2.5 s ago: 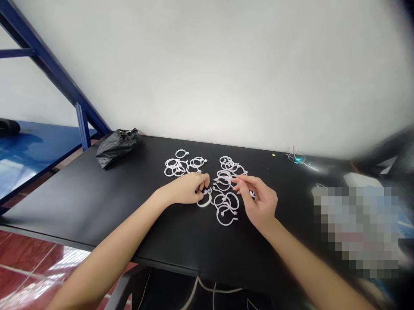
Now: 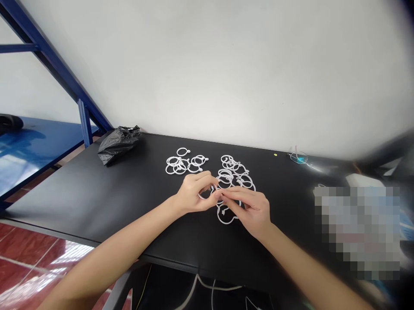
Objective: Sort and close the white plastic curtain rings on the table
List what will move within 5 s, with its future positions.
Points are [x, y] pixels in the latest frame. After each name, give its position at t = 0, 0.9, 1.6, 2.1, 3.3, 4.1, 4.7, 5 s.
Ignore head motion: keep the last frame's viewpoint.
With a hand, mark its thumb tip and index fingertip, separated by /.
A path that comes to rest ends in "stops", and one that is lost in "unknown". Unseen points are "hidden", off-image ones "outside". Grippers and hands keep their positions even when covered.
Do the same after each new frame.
white plastic curtain ring: [210, 190] [206, 177] [189, 176] stops
white plastic curtain ring: hidden [218, 195] [218, 195] [217, 195] [226, 185] [226, 186] [209, 166] [196, 167]
left hand: [221, 191]/[216, 192] [222, 181]/[208, 176] [204, 170]/[195, 165] [213, 193]/[218, 190] [226, 187]/[225, 182] [224, 182]/[226, 180] [207, 162]/[206, 162] [189, 161]/[189, 164]
right hand: [223, 199]/[218, 197] [232, 188]/[228, 184] [236, 187]/[231, 184] [240, 183]/[236, 180] [223, 193]/[222, 177] [221, 197]/[222, 179] [224, 190]/[227, 171] [230, 185]/[230, 171]

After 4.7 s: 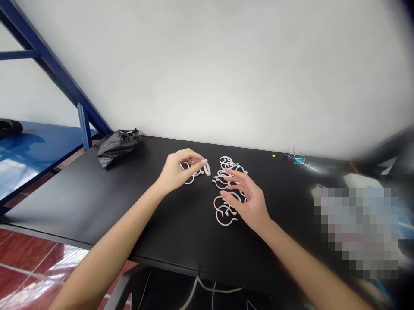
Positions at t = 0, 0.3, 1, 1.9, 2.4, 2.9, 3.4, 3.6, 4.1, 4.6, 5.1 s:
white plastic curtain ring: [207, 168] [194, 169] [168, 171] stops
white plastic curtain ring: hidden [223, 178] [223, 179] [219, 175] [219, 177] [216, 173] [215, 171] [218, 174] [216, 181] [195, 165] [192, 164]
white plastic curtain ring: hidden hidden [225, 176] [225, 180] [225, 183] [239, 182] [237, 183] hidden hidden hidden hidden
left hand: [205, 163]/[204, 164] [187, 162]/[188, 165] [217, 189]/[223, 185] [218, 175]/[217, 177] [217, 176]/[214, 180] [218, 175]/[215, 177] [219, 179]/[212, 172] [220, 182]/[218, 160] [224, 192]/[219, 176] [201, 167]/[204, 157] [188, 160]/[187, 150]
right hand: [223, 191]/[225, 172] [228, 186]/[228, 172] [237, 179]/[233, 173] [227, 186]/[226, 177] [230, 182]/[229, 180] [238, 176]/[239, 175] [233, 180]/[229, 174] [224, 188]/[225, 179] [228, 186]/[226, 185] [237, 180]/[240, 171] [234, 182]/[233, 180]

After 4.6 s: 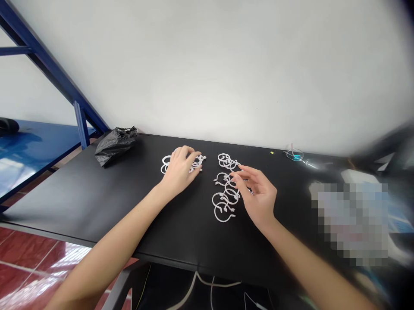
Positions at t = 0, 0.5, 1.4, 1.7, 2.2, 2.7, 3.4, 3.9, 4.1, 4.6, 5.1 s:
white plastic curtain ring: [193, 163] [190, 161] [185, 158] stops
white plastic curtain ring: [223, 212] [223, 212] [212, 210] [210, 207] [209, 209] stops
white plastic curtain ring: [219, 201] [219, 201] [215, 196] [214, 191] [220, 184] [220, 180] [213, 199] [191, 164] [186, 161] [190, 160] hidden
left hand: [200, 164]/[203, 155] [187, 158]/[185, 148] [211, 190]/[220, 190] [212, 186]/[218, 188] [216, 176]/[223, 176] [219, 177]/[221, 176] [216, 200]/[217, 197] [203, 163]/[196, 159] [196, 159]/[191, 154] [193, 157]/[193, 155] [210, 203]/[216, 200]
right hand: [236, 177]/[238, 167] [233, 178]/[231, 177] [232, 179]/[229, 178] [229, 185]/[223, 185] [236, 182]/[227, 177] [227, 187]/[225, 183] [220, 205]/[214, 204] [229, 191]/[226, 182] [230, 190]/[225, 184] [241, 187]/[233, 179] [240, 185]/[232, 179]

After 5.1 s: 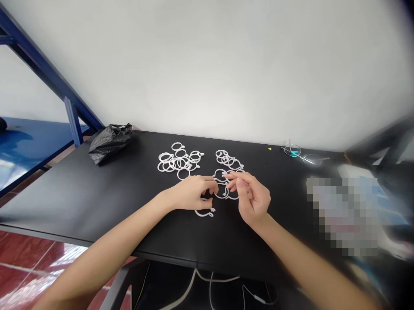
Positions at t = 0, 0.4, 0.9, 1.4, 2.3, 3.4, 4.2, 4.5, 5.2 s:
white plastic curtain ring: [204, 208] [202, 206] [207, 180] [213, 181] [191, 162] hidden hidden hidden hidden
white plastic curtain ring: [221, 190] [221, 190] [221, 190] [221, 190] [221, 190] [219, 178] [212, 180] [209, 180] [207, 182]
left hand: [208, 200]/[214, 197] [198, 201]/[206, 201] [210, 175]/[204, 173] [214, 175]/[215, 183] [202, 164]/[196, 163] [219, 174]/[214, 187] [224, 194]/[222, 170] [222, 191]/[219, 176] [219, 184]/[215, 182]
right hand: [238, 182]/[230, 176] [238, 182]/[228, 177] [222, 187]/[218, 179] [218, 186]/[214, 187] [227, 179]/[222, 178] [226, 172]/[227, 173] [222, 181]/[221, 181] [220, 184]/[218, 179] [220, 188]/[216, 182]

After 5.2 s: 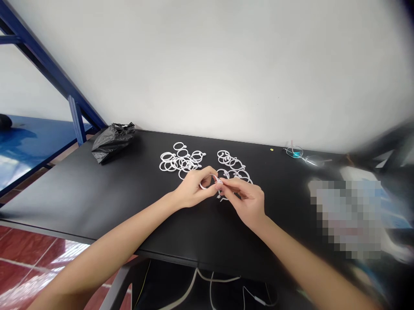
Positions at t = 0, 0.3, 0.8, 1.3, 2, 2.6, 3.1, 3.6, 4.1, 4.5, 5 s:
white plastic curtain ring: [208, 182] [209, 182] [193, 165] [188, 163] hidden hidden hidden hidden hidden hidden hidden
white plastic curtain ring: [225, 193] [225, 193] [225, 193] [224, 193] [223, 192] [219, 184] [218, 179] [218, 180] [213, 179] [193, 169] hidden
left hand: [221, 184]/[216, 182] [221, 184]/[215, 184] [204, 166]/[200, 160] [197, 161]/[195, 157] [228, 204]/[220, 187] [218, 179]/[223, 180] [223, 188]/[226, 175] [223, 188]/[226, 179] [217, 185]/[220, 175] [196, 169]/[196, 164] [201, 170]/[198, 164]
right hand: [221, 188]/[217, 182] [224, 186]/[218, 185] [227, 180]/[224, 175] [214, 199]/[216, 194] [223, 176]/[224, 180] [223, 179]/[226, 176] [224, 179]/[225, 173] [223, 180]/[222, 178] [224, 178]/[222, 175] [223, 181]/[219, 179] [222, 186]/[216, 184]

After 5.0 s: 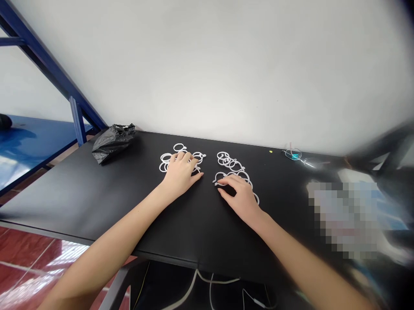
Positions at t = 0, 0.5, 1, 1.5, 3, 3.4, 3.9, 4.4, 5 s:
white plastic curtain ring: hidden hidden hidden hidden [230, 182] [230, 178] [220, 180] [218, 179] [204, 173]
left hand: [201, 171]/[199, 165] [215, 176]/[224, 170] [222, 183]/[224, 170] [223, 184]/[225, 175] [214, 176]/[219, 168] [224, 188]/[229, 171] [226, 187]/[227, 176] [225, 186]/[226, 175] [206, 175]/[207, 166]
right hand: [222, 187]/[216, 185] [221, 181]/[222, 183] [225, 177]/[225, 172] [226, 180]/[225, 179] [225, 187]/[217, 185] [230, 178]/[228, 173] [227, 178]/[226, 175] [226, 179]/[225, 176] [227, 187]/[216, 186]

